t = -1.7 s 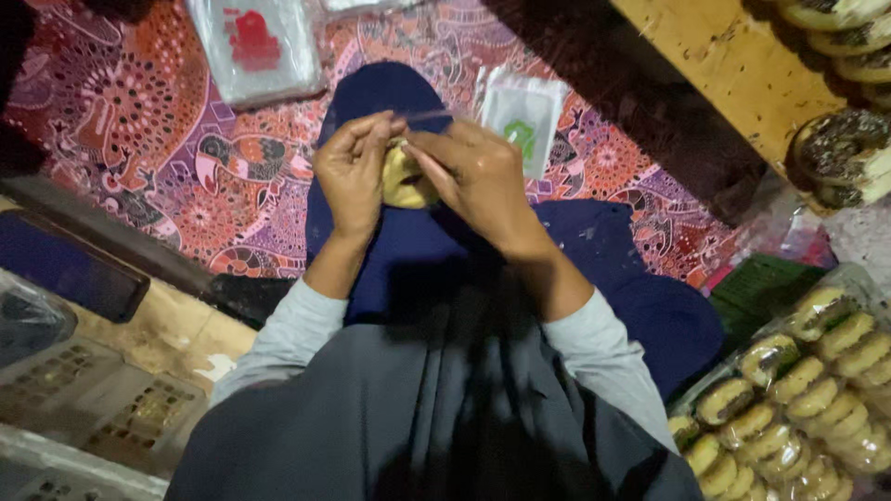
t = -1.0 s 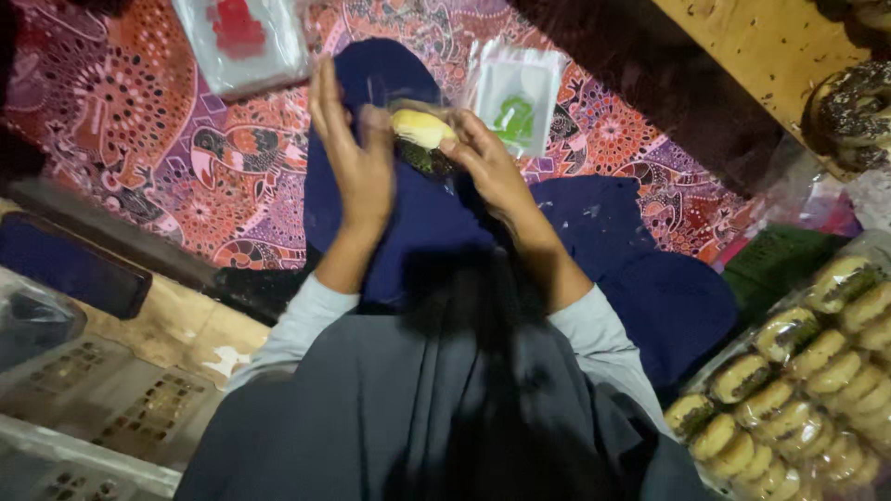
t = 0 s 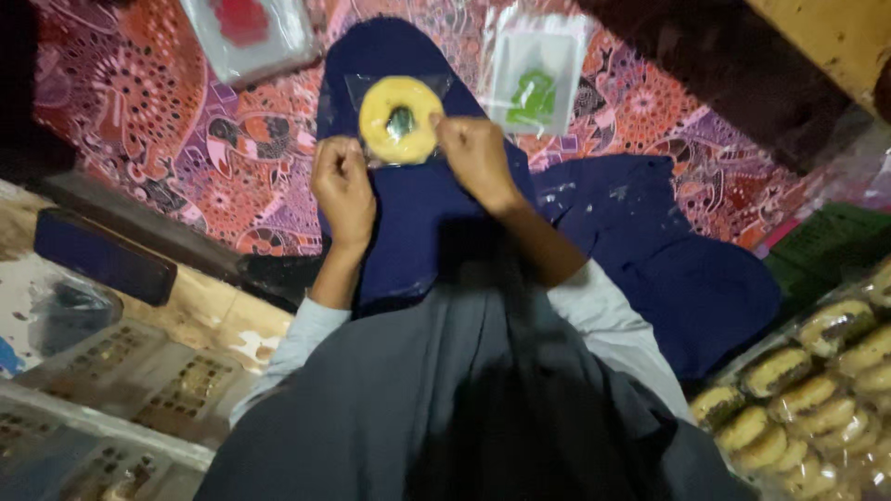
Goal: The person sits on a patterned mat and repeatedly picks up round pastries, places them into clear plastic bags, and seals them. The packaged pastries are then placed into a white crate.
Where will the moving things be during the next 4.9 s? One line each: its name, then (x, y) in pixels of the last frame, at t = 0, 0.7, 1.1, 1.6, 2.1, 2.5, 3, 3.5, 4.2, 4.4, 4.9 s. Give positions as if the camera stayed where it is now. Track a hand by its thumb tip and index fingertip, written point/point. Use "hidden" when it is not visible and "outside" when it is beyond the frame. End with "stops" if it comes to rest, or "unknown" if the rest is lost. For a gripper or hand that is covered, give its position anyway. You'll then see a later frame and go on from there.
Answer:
ring donut in clear wrapper: (401, 120) (623, 120) stops
donut with chocolate sprinkles and cream: hidden hidden hidden hidden hidden outside (479, 47) (373, 167) (393, 144) (407, 137) (426, 116)
clear plastic bag with green logo: (536, 78) (521, 68) (581, 35) outside outside outside (474, 47) (379, 156) (396, 132) (408, 130) (424, 119)
left hand: (353, 132)/(359, 147) (523, 66)/(534, 52) outside outside outside outside (486, 105)/(495, 83) (361, 103)/(370, 93) (355, 85)/(339, 61) (349, 79)/(384, 77) (386, 135)/(383, 154)
right hand: (436, 116)/(454, 140) (584, 57)/(633, 31) (622, 41)/outside outside unknown

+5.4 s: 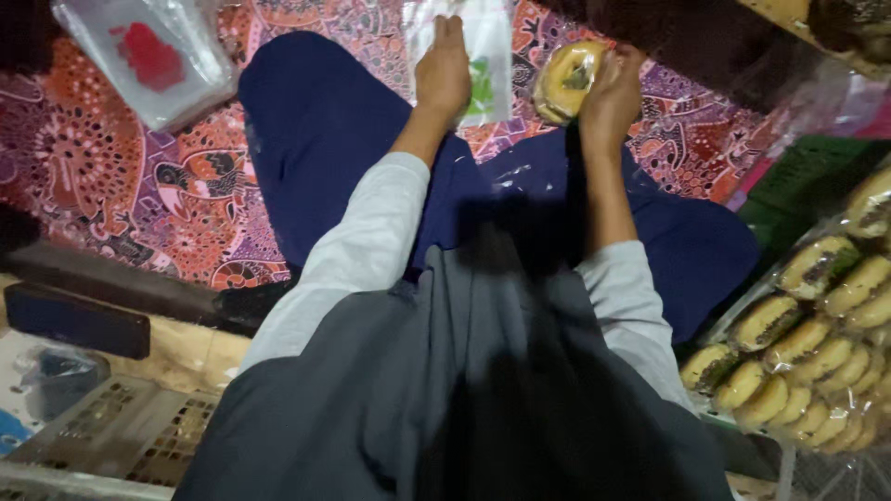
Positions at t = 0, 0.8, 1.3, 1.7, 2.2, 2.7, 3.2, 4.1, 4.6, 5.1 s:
donut with chocolate sprinkles and cream: hidden hidden hidden hidden outside outside (326, 175) (330, 158) (312, 162) (317, 140)
clear plastic bag with green logo: (462, 61) (494, 26) outside outside outside outside (324, 161) (325, 151) (308, 157) (311, 133)
left hand: (457, 50)/(460, 19) outside outside outside outside (492, 136)/(489, 78) (285, 138)/(299, 128) (290, 144)/(300, 129) (276, 133)/(285, 118) (280, 131)/(278, 109)
right hand: (615, 57)/(625, 50) (509, 37)/outside outside unknown

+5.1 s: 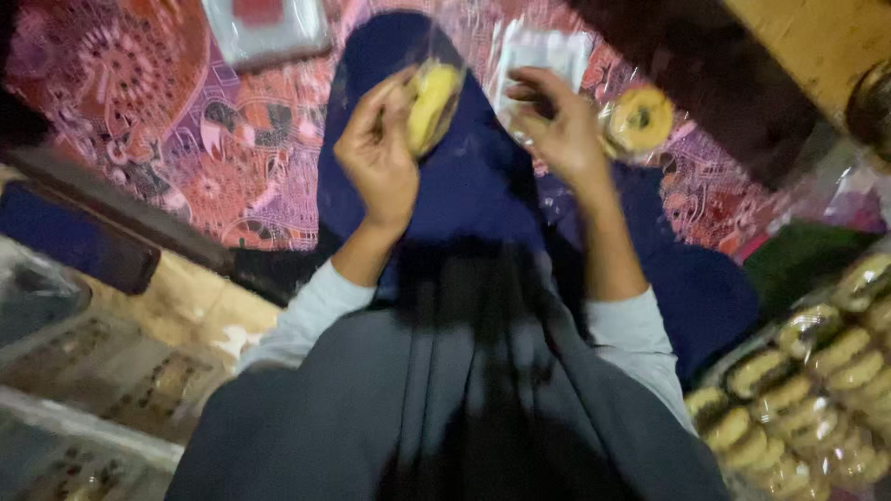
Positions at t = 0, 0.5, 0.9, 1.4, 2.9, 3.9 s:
donut with chocolate sprinkles and cream: (433, 106) (457, 128) (441, 117) (653, 119) (707, 231) (861, 399)
clear plastic bag with green logo: (433, 97) (455, 118) (441, 117) (653, 119) (707, 231) (861, 399)
clear plastic bag with green logo: (540, 70) (540, 70) (540, 70) (540, 70) (540, 70) (565, 95)
left hand: (402, 88)/(407, 67) (417, 85)/(427, 88) (408, 125)/(403, 149) (626, 93)/(614, 66) (726, 209)/(719, 223) (534, 59)/(541, 40)
right hand: (505, 95)/(514, 50) (501, 81)/(481, 81) (488, 119)/(499, 137) (662, 114)/(685, 109) (731, 327)/(859, 322) (860, 290)/outside

